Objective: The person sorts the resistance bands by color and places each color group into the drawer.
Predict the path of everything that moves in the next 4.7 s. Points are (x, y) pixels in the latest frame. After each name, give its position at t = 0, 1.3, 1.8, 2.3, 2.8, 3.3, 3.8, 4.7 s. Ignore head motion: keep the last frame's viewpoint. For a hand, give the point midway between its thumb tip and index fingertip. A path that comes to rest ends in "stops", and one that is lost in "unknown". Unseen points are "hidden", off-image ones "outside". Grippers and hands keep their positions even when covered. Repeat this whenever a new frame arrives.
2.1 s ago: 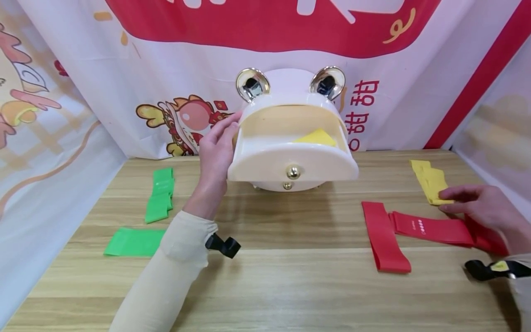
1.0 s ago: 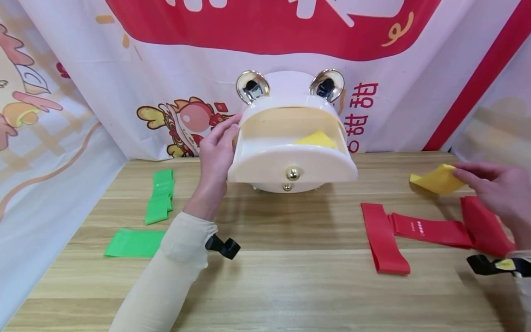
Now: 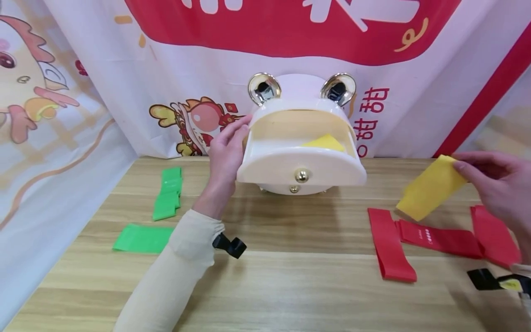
yellow resistance band: (431, 188) (416, 130) (387, 93) (363, 107) (340, 119) (320, 132) (302, 137) (297, 141)
right hand: (453, 157) (448, 79) (425, 34) unknown

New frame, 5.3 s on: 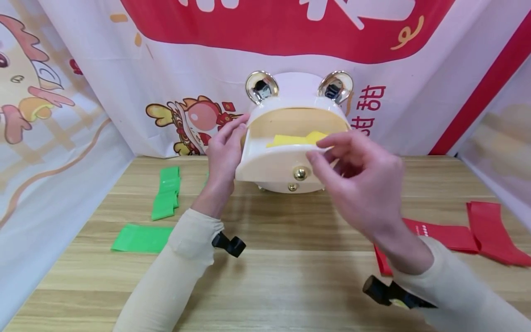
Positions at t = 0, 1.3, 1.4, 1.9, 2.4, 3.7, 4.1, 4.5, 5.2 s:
white arched drawer with gold knob: (299, 160) (300, 157) (300, 155) (299, 145) (297, 132) (298, 127) stops
right hand: (310, 150) (299, 174) (299, 172) (297, 159) (295, 144) (298, 154) (292, 164) (290, 164) (290, 169)

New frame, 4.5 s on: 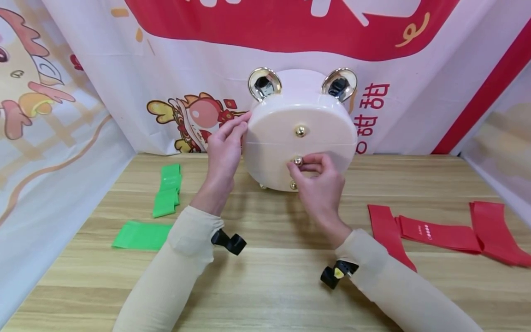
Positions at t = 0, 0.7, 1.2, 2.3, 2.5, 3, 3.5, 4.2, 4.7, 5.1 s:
white rectangular drawer with gold knob: (296, 160) (297, 164) (300, 172) (301, 179) stops
right hand: (292, 162) (293, 168) (293, 182) (295, 194) (295, 195) (299, 198) (360, 209) (388, 255) (393, 268) (394, 249)

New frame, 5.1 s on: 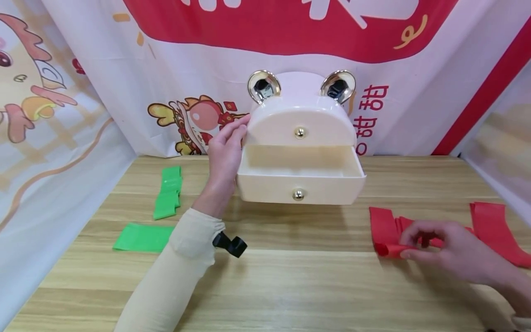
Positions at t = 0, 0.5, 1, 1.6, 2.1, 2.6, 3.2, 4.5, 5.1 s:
red resistance band: (387, 235) (389, 216) (382, 192) (393, 145) (368, 115) (342, 138) (322, 156) hidden (319, 174)
right hand: (395, 250) (397, 206) (402, 168) (420, 108) (401, 69) (363, 103) (330, 137) (278, 160) (330, 143)

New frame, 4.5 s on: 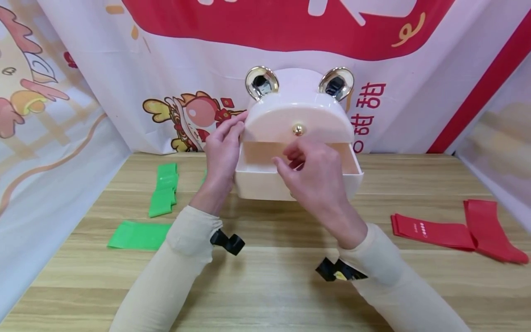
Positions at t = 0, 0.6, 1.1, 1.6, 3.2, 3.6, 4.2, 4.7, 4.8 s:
red resistance band: (432, 231) (432, 231) (432, 231) (432, 231) hidden hidden (428, 209) (421, 190) (415, 185)
right hand: (276, 157) (328, 141) (397, 156) (429, 183) unknown

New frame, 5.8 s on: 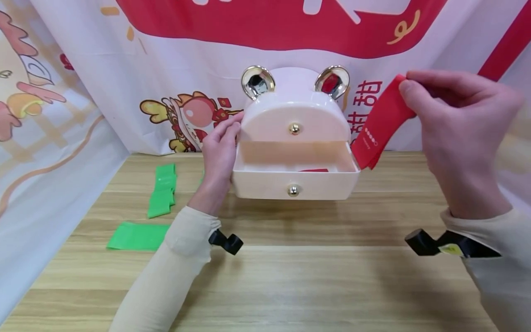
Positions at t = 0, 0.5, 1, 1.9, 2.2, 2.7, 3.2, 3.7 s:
red resistance band: (381, 123) (340, 128) (339, 147) (300, 152) (289, 155) (293, 169) stops
right hand: (409, 71) (361, 78) (346, 110) (290, 143) (279, 147) (272, 149) (301, 145) (357, 145)

